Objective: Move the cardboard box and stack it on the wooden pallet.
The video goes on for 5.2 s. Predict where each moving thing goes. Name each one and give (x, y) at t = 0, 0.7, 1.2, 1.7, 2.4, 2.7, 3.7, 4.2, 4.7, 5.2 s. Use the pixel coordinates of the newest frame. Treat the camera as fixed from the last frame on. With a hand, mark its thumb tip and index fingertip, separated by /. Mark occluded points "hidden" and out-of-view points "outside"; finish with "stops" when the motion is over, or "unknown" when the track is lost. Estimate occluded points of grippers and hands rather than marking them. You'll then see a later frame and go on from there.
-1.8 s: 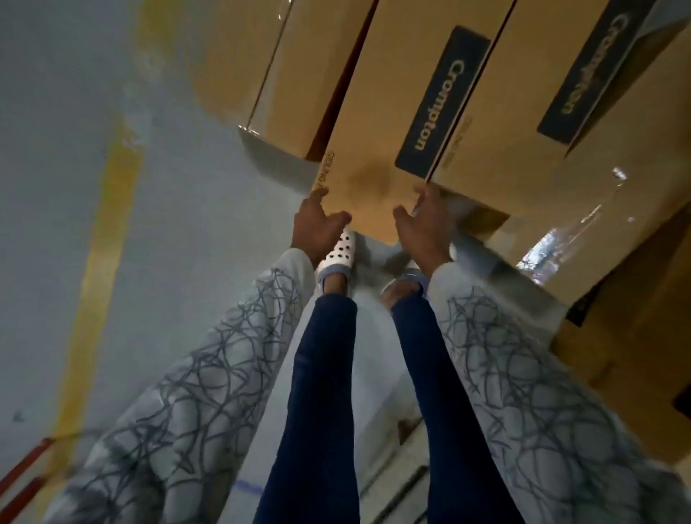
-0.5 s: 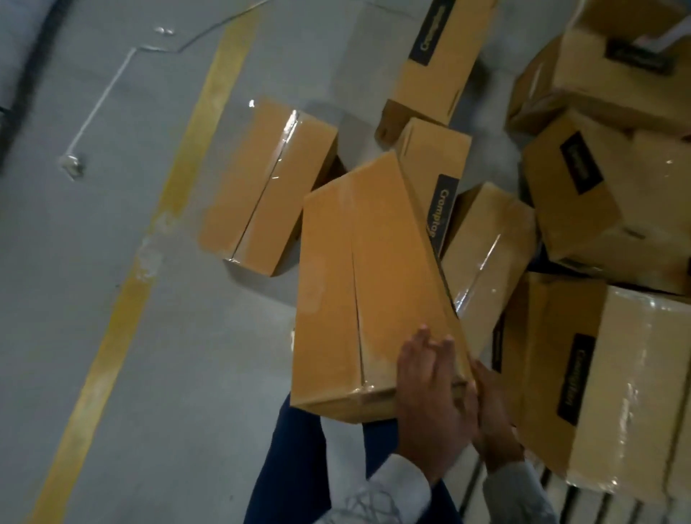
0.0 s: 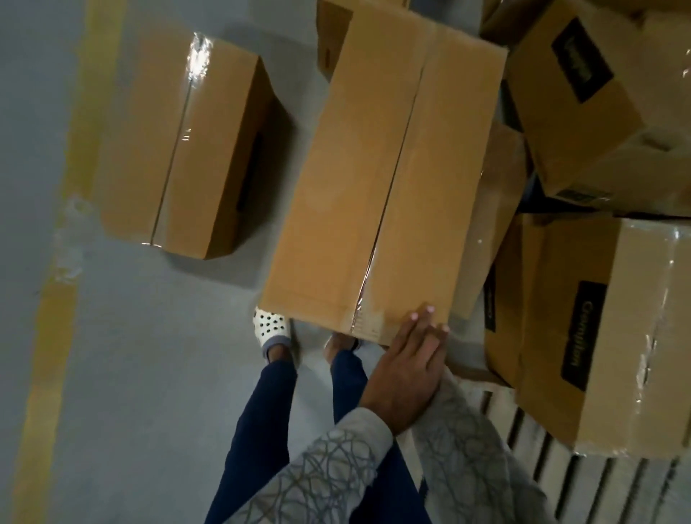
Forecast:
brown Crompton cardboard box: hidden (393, 169) (389, 171) (509, 266) outside outside outside outside outside outside

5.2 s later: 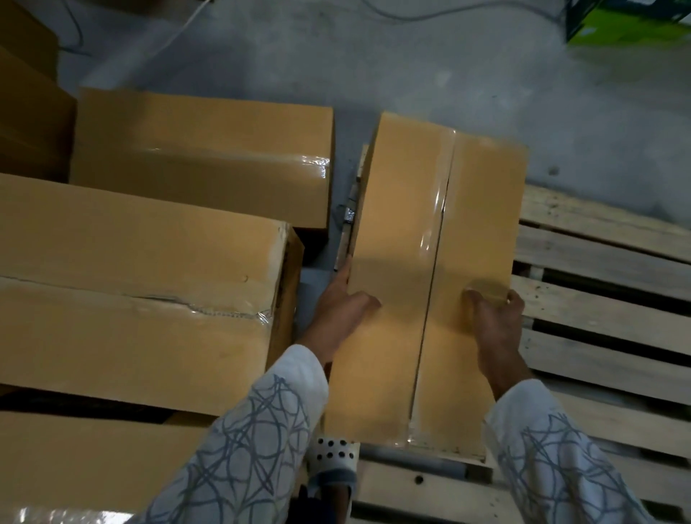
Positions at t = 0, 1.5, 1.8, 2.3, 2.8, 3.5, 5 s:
brown Crompton cardboard box: (430, 286) outside outside outside outside outside outside
left hand: (377, 303)/(355, 256) outside outside outside outside outside outside
right hand: (465, 290)/(505, 291) outside outside outside outside outside outside

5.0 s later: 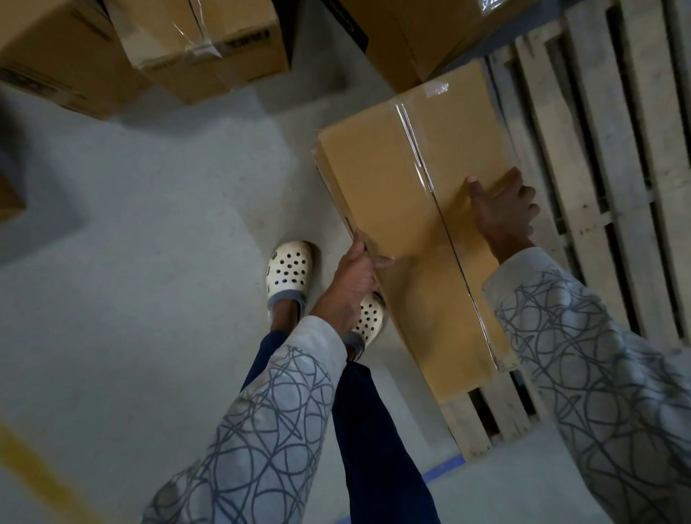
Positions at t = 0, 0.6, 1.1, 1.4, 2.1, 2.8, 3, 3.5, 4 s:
brown Crompton cardboard box: (441, 229) (441, 226) (437, 221) (435, 219) (435, 217) (434, 218) (433, 222) (438, 216) (432, 249)
left hand: (395, 265)/(374, 230) (398, 262)/(363, 231) (390, 259)/(362, 223) (393, 256)/(356, 225) (388, 251)/(376, 218) (384, 246)/(363, 213) (387, 245)/(354, 212) (347, 221)/(321, 171) (315, 229)/(333, 177)
right hand: (472, 178)/(516, 174) (474, 173)/(518, 168) (468, 170)/(513, 163) (468, 171)/(514, 163) (467, 174)/(513, 162) (467, 174)/(513, 163) (466, 175)/(514, 165) (432, 266)/(478, 259) (418, 324)/(456, 340)

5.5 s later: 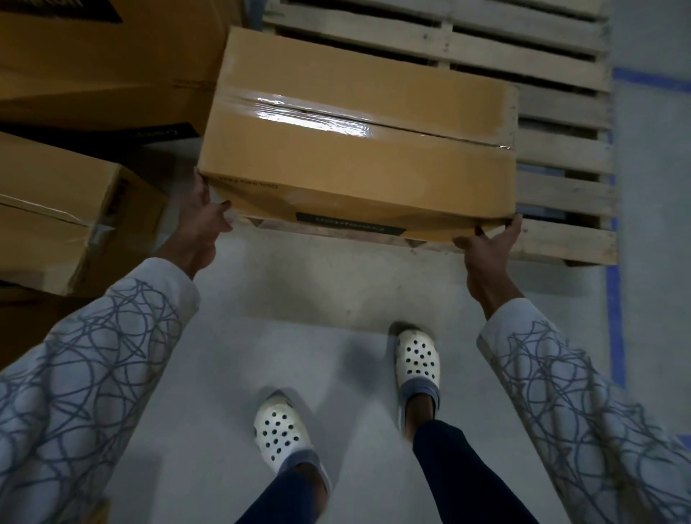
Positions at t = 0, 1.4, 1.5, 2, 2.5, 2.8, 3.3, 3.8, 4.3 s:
brown Crompton cardboard box: (362, 135) (359, 138) (359, 139) (361, 139) (350, 107) stops
brown Crompton cardboard box with shiny taped edges: (108, 38) (108, 38) (108, 38) (108, 38) (108, 38) (108, 38) (108, 38) (148, 68) (170, 79)
left hand: (227, 226)/(208, 164) (228, 219)/(209, 165) (231, 217)/(210, 166) (230, 219)/(205, 171) (268, 269)/(239, 236) (201, 241)/(150, 180) outside outside outside
right hand: (455, 242)/(511, 215) (452, 239)/(508, 214) (454, 241)/(511, 214) (454, 247)/(514, 218) (371, 285)/(410, 236) (222, 251)/(316, 179) outside outside outside

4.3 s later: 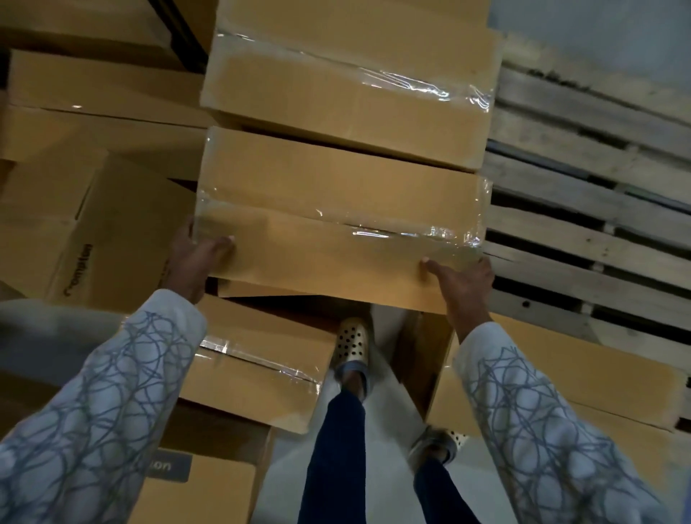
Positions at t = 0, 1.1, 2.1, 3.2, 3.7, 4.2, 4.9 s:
brown Crompton cardboard box with shiny taped edges: (340, 221) (455, 259) (472, 366) (645, 352) outside outside outside
left hand: (238, 239)/(217, 218) outside/(325, 459) (657, 516)/(623, 432) outside outside outside outside
right hand: (421, 256)/(474, 258) outside outside outside unknown

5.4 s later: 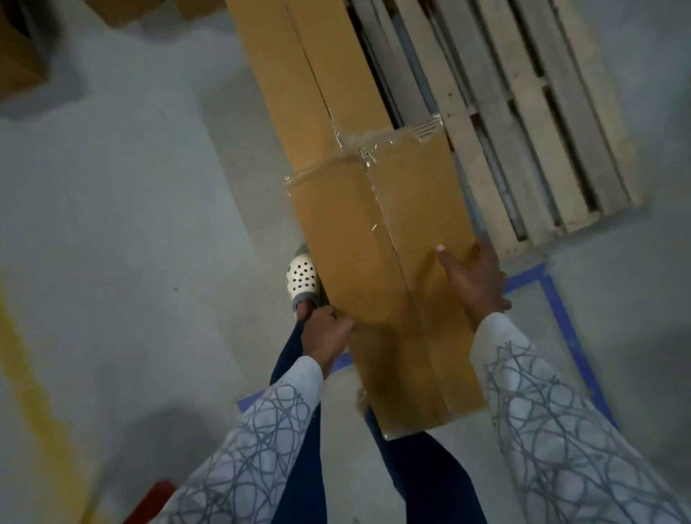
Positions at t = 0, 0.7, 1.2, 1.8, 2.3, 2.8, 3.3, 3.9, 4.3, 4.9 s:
brown Crompton cardboard box with shiny taped edges: (394, 276) (394, 273) (390, 266) (384, 253) (381, 253) (381, 251) (382, 249) (376, 246) stops
left hand: (353, 323)/(349, 313) (364, 292)/(362, 291) (350, 262)/(345, 251) (349, 245)/(334, 235) (348, 245)/(333, 237) (344, 248)/(334, 236) (327, 203)/(315, 187) (329, 195)/(309, 175) (329, 192)/(308, 174) (303, 166)/(300, 174)
right hand: (439, 245)/(477, 241) (412, 246)/(441, 229) (405, 229)/(432, 211) (401, 220)/(423, 196) (397, 220)/(420, 196) (395, 224)/(419, 197) (384, 173)/(407, 149) (372, 175)/(396, 147) (370, 175)/(395, 147) (378, 157)/(394, 140)

